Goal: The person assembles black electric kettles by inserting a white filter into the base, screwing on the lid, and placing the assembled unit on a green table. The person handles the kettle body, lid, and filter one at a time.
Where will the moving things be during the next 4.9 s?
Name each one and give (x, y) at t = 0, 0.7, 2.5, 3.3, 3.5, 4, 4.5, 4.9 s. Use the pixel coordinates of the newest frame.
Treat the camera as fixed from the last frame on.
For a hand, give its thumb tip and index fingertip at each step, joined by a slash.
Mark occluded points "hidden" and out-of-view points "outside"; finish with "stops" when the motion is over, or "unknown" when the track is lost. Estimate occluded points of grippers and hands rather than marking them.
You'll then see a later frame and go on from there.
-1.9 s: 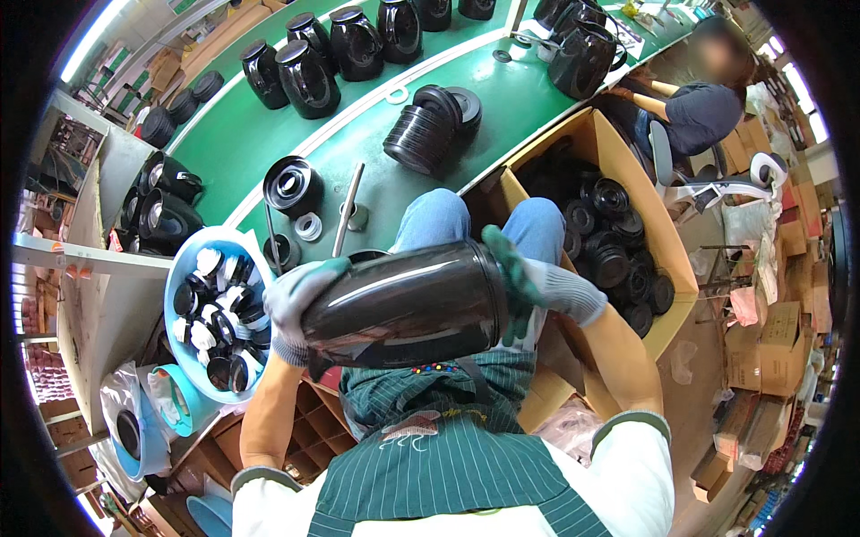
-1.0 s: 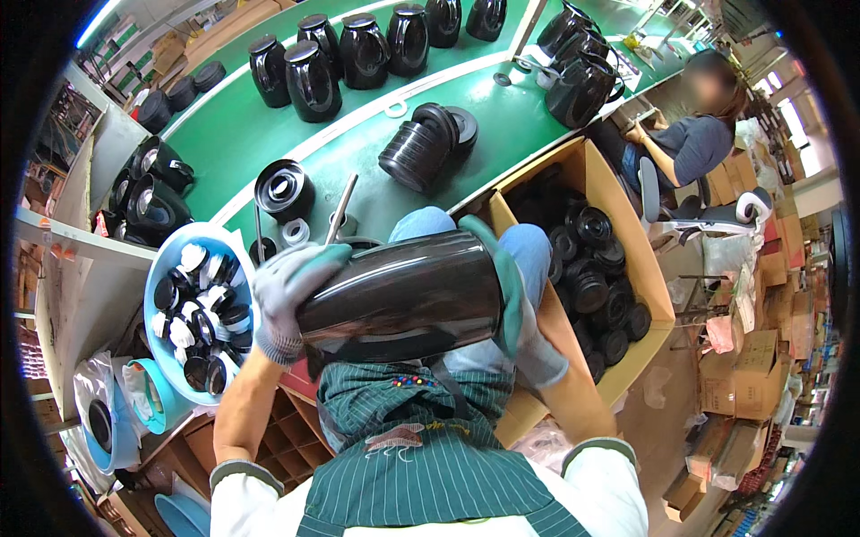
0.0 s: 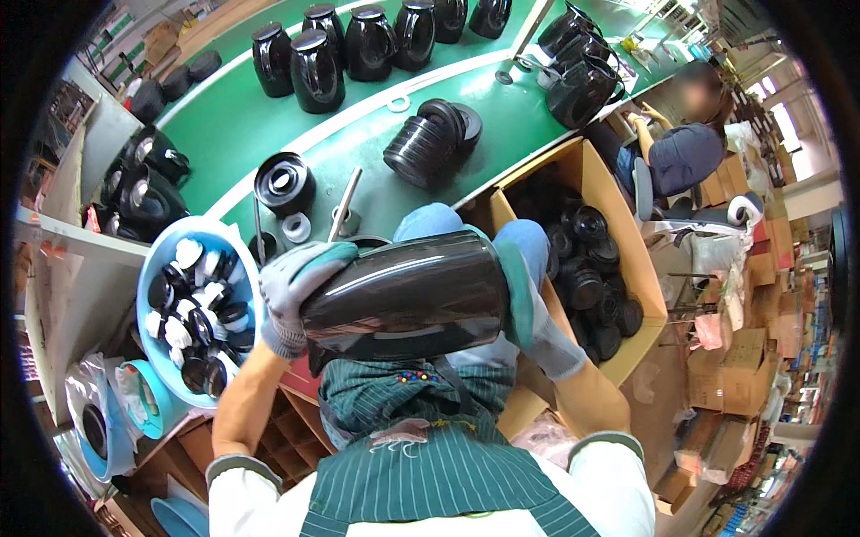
black kettle: (406, 298) (487, 286) (481, 326) (481, 326) (442, 324) (519, 285) (437, 283) (336, 289)
shiny steel T-handle socket wrench: (345, 213) (345, 213) (478, 299) (444, 285) (374, 232) (353, 203) (343, 208) (343, 208)
left hand: (337, 281)/(342, 252) (416, 333)/(429, 288) (476, 303)/(475, 247) (442, 211)/(445, 211) (356, 230)/(360, 226) (350, 228)/(329, 204) (410, 337)/(357, 255) (346, 317)/(309, 274)
right hand: (509, 277)/(488, 232) (541, 259)/(516, 233) (530, 269)/(503, 270) (440, 392)/(446, 353) (442, 364)/(451, 300) (552, 287)/(519, 268) (463, 285)/(442, 276) (414, 171)/(408, 129)

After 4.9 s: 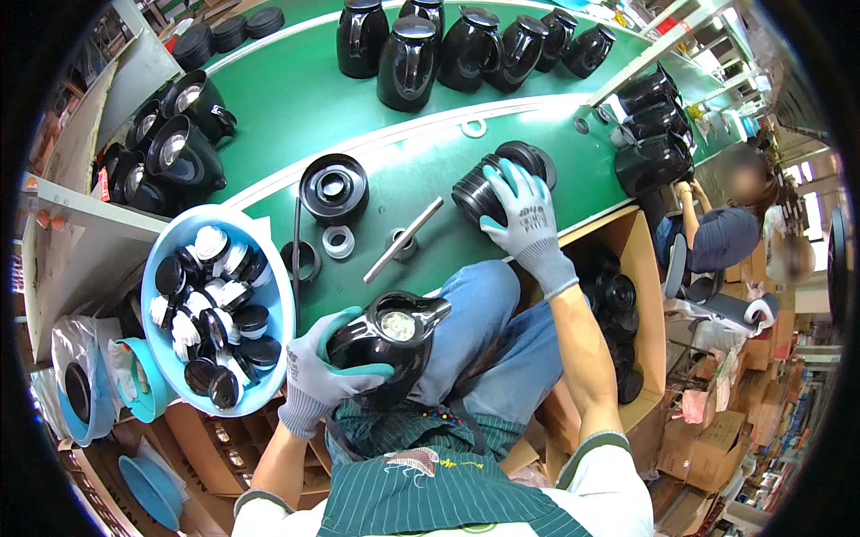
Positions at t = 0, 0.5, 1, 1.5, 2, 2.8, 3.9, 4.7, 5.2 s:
black kettle: (387, 346) (371, 339) (361, 375) (349, 370) (407, 378) (424, 363) (362, 141) (350, 77) (350, 77)
light blue basin of lids: (216, 310) (216, 310) (216, 310) (216, 310) (216, 310) (216, 310) (216, 310) (216, 310) (224, 328)
black and white screw lid: hidden hidden hidden (358, 331) (481, 368) (500, 366) (408, 123) (348, 39) (348, 39)
left hand: (392, 377)/(355, 315) (368, 372)/(333, 316) (365, 418)/(321, 362) (360, 408)/(323, 349) (439, 416)/(429, 359) (459, 411)/(475, 365) (364, 165)/(354, 111) (219, 190)/(203, 162) (141, 388)/(120, 377)
right hand: (484, 218)/(491, 172) (335, 222)/(327, 145) (261, 278)/(244, 265) (373, 359)/(349, 303) (480, 414)/(505, 363) (494, 393)/(510, 335) (481, 284)/(454, 269) (332, 331)/(325, 328) (301, 367)/(304, 374)

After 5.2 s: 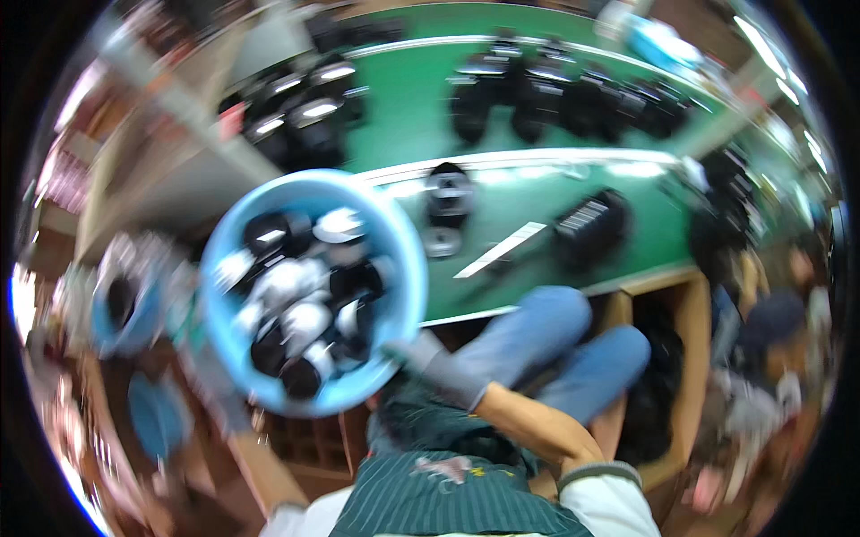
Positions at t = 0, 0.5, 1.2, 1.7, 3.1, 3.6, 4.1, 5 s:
black kettle: (317, 130) (317, 130) (317, 130) (317, 130) (463, 273) (457, 349) (410, 358) (410, 316)
light blue basin of lids: (313, 291) (607, 246) (695, 283) (645, 217) (647, 211) stops
stack of black base caps: (591, 230) (575, 225) (558, 220) (510, 235) (528, 216) stops
round black base cap: hidden hidden hidden hidden hidden hidden (526, 178) (459, 186)
left hand: (206, 321)/(184, 306) (435, 216)/(439, 171) (613, 228)/(615, 215) (568, 204)/(561, 182) (395, 307)/(417, 272) (414, 347)/(417, 309) (386, 345)/(404, 329) (403, 340)/(412, 313)
right hand: (381, 344)/(378, 354) (636, 373)/(627, 364) (681, 345)/(676, 343) (654, 278)/(646, 274) (509, 332)/(506, 301) (503, 410)/(523, 379) (471, 218)/(480, 210) (489, 196)/(504, 183)

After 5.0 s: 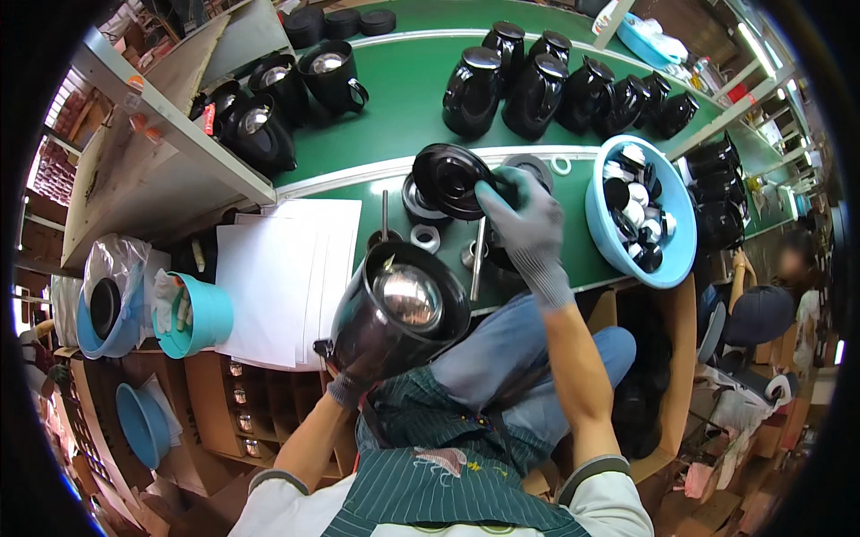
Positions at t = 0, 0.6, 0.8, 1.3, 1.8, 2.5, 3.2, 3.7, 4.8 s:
black kettle: (399, 311) (485, 349) (500, 360) (502, 355) (494, 341) (513, 359) (524, 367) (564, 362) (544, 407)
round black base cap: (454, 181) (567, 376) (581, 392) (593, 387) (591, 371) (604, 383) (644, 420) (623, 389) (552, 391)
left hand: (392, 337)/(401, 309) (445, 357)/(458, 315) (461, 372)/(484, 319) (465, 315)/(471, 296) (434, 324)/(447, 305) (460, 324)/(466, 299) (460, 317)/(471, 306) (531, 332)/(553, 303) (432, 283)/(407, 247)
right hand: (486, 192)/(501, 180) (539, 441)/(576, 406) (554, 455)/(587, 407) (596, 379)/(603, 321) (589, 412)/(596, 333) (592, 405)/(618, 316) (584, 461)/(648, 367) (631, 382)/(615, 346) (524, 409)/(567, 368)

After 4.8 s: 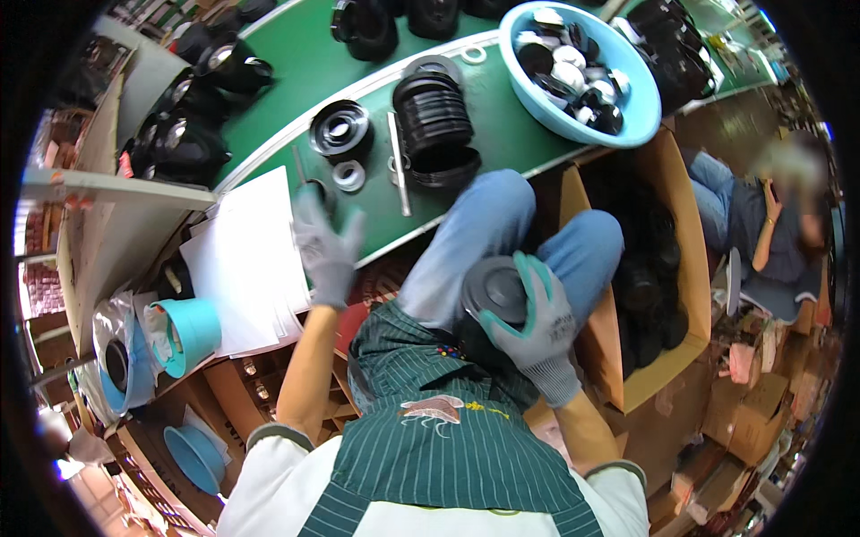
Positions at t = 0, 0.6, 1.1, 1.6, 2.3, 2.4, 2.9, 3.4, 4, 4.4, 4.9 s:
black kettle: (494, 311) (482, 310) (504, 301) (499, 308) (493, 324) (493, 324) (493, 324) (493, 324) (493, 324) (493, 324) (512, 299)
shiny steel T-handle socket wrench: (399, 164) (399, 164) (399, 164) (394, 156) (524, 279) (528, 280) (516, 298) (510, 308) (511, 301) (489, 278) (354, 195)
dark T-handle socket wrench: (312, 195) (452, 254) (294, 206) stops
round black base cap: (497, 290) (489, 292) (519, 278) (508, 294) (492, 308) (492, 308) (492, 308) (492, 308) (492, 308) (492, 308) (552, 280)
left hand: (359, 218)/(319, 193) (428, 304)/(420, 206) (310, 222)/(272, 202) (406, 199)/(376, 174) (472, 299)/(512, 256) (498, 313)/(516, 259) (500, 335)/(505, 276) (464, 286)/(479, 254) (540, 235)/(528, 237) (468, 197)/(489, 207) (361, 224)/(351, 207)
right hand: (486, 319)/(521, 259) (531, 306)/(577, 262) (562, 303)/(598, 282) (549, 318)/(585, 283) (588, 226)/(552, 203) (570, 206)/(537, 184) (546, 211)/(513, 195) (597, 283)/(577, 298) (487, 410)/(490, 402) (498, 385)/(514, 335) (526, 333)/(561, 270)

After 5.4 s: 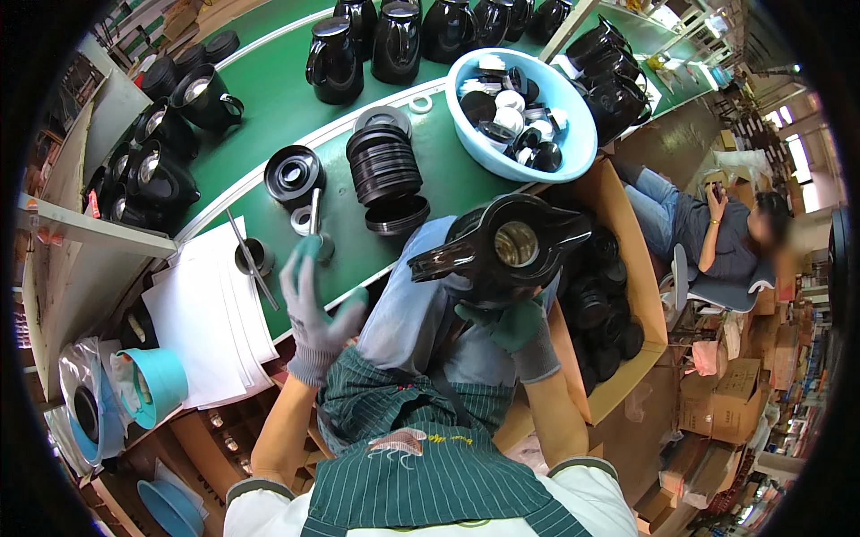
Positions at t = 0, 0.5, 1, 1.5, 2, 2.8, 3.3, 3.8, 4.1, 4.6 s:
black kettle: (508, 250) (462, 267) (405, 251) (433, 272) (456, 283) (497, 295) (493, 298) (491, 306) (479, 299) (275, 66)
round black base cap: (495, 291) (487, 269) (478, 247) hidden hidden hidden hidden hidden hidden hidden
black and white screw lid: hidden hidden hidden (510, 115) (506, 275) (564, 337) (554, 340) (550, 371) (546, 361) (266, 28)
left hand: (360, 295)/(315, 244) (432, 289)/(379, 233) (423, 252)/(379, 237) (462, 302)/(453, 252) (459, 333)/(494, 207) (519, 339)/(569, 281) (502, 352)/(560, 291) (530, 367)/(573, 341) (505, 360)/(546, 334) (270, 50)/(248, 48)
right hand: (531, 273)/(494, 256) (512, 262)/(493, 237) (471, 284)/(475, 257) (474, 126)/(508, 107) (518, 315)/(526, 211) (561, 365)/(579, 320) (561, 352)/(575, 328) (562, 357)/(555, 346) (570, 344)/(533, 355) (507, 315)/(486, 315)

